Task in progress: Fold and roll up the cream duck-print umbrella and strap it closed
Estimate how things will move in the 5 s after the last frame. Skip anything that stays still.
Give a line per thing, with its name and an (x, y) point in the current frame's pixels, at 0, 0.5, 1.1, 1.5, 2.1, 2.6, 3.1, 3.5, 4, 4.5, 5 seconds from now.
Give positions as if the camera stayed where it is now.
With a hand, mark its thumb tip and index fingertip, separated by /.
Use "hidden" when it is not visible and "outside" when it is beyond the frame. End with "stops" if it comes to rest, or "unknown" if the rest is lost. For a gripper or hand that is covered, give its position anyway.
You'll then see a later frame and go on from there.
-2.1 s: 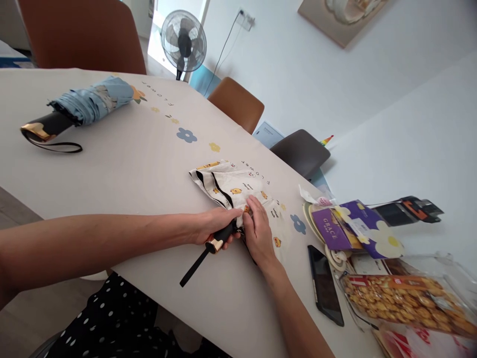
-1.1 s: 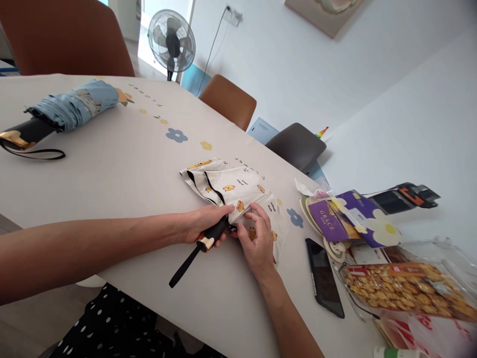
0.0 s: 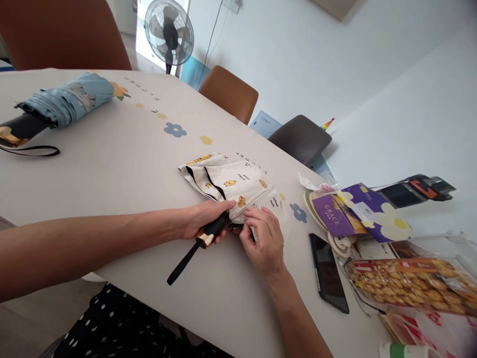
cream duck-print umbrella: (235, 190) (235, 190) (236, 191) (236, 190) (236, 191) (236, 191) (237, 191) (236, 191) (236, 192) (236, 191) (242, 201)
left hand: (237, 203)/(234, 225) (237, 201)/(232, 221) (238, 204)/(232, 224) (238, 204)/(233, 224) (238, 204)/(234, 225) (239, 204)/(233, 225) (239, 205)/(234, 228) (239, 205)/(234, 228) (240, 205)/(234, 228) (241, 207)/(234, 228) (245, 214)/(234, 231)
right hand: (250, 225)/(244, 227) (242, 225)/(236, 216) (247, 227)/(240, 226) (245, 225)/(238, 224) (246, 226)/(240, 224) (247, 226)/(240, 223) (246, 225)/(238, 223) (247, 226)/(239, 224) (248, 226)/(240, 224) (251, 225)/(242, 223) (263, 213)/(266, 205)

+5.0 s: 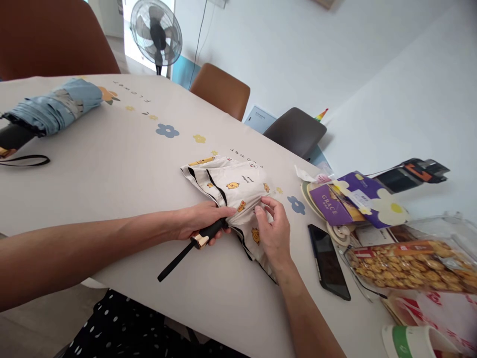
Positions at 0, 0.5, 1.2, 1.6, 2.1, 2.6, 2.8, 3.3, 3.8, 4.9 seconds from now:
right hand: (259, 207)/(262, 199) (276, 203)/(274, 206) (287, 205)/(284, 206) (286, 205)/(285, 207) (286, 207)/(289, 209) (290, 207)/(293, 215) (287, 208)/(291, 215) (287, 203)/(288, 210) (284, 207)/(287, 210) (278, 207)/(279, 206)

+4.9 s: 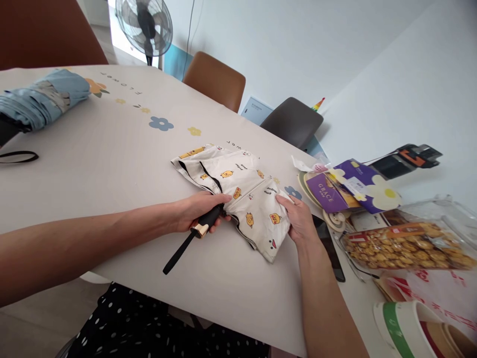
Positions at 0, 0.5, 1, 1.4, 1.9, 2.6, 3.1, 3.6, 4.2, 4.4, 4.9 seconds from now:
right hand: (276, 196)/(276, 196) (270, 197)/(270, 195) (269, 196)/(268, 195) (268, 197)/(267, 195) (267, 197)/(267, 196) (265, 198)/(265, 197) (265, 199)/(265, 200) (290, 186)/(276, 190) (263, 194)/(259, 206) (276, 192)/(274, 194) (277, 190)/(268, 186)

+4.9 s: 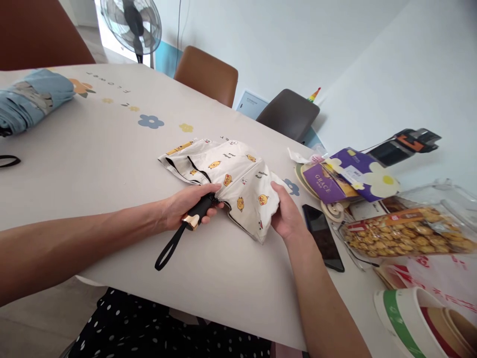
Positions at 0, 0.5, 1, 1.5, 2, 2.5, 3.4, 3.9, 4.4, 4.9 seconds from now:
right hand: (271, 182)/(262, 179) (262, 200)/(259, 180) (269, 187)/(268, 177) (258, 193)/(259, 175) (259, 189)/(258, 173) (249, 195)/(248, 178) (251, 193)/(253, 174) (249, 193)/(249, 176) (247, 194)/(247, 177) (243, 195)/(245, 179)

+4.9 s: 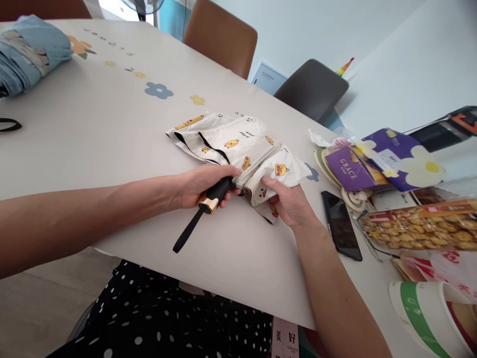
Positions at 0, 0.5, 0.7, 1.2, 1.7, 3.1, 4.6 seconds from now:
right hand: (264, 176)/(266, 159) (285, 166)/(283, 156) (303, 161)/(299, 160) (288, 165)/(285, 154) (262, 176)/(252, 176) (249, 182)/(246, 178) (246, 183)/(246, 181)

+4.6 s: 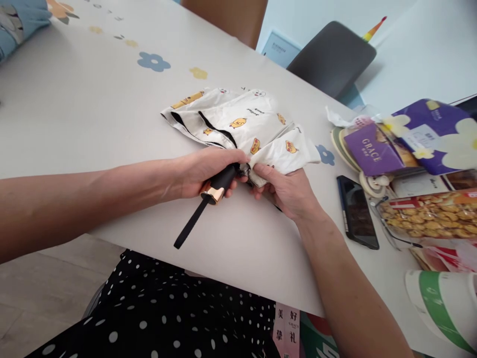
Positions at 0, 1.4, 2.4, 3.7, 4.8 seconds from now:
right hand: (255, 166)/(255, 164) (253, 167)/(255, 163) (253, 167)/(257, 165) (256, 166)/(256, 162) (306, 139)/(292, 162)

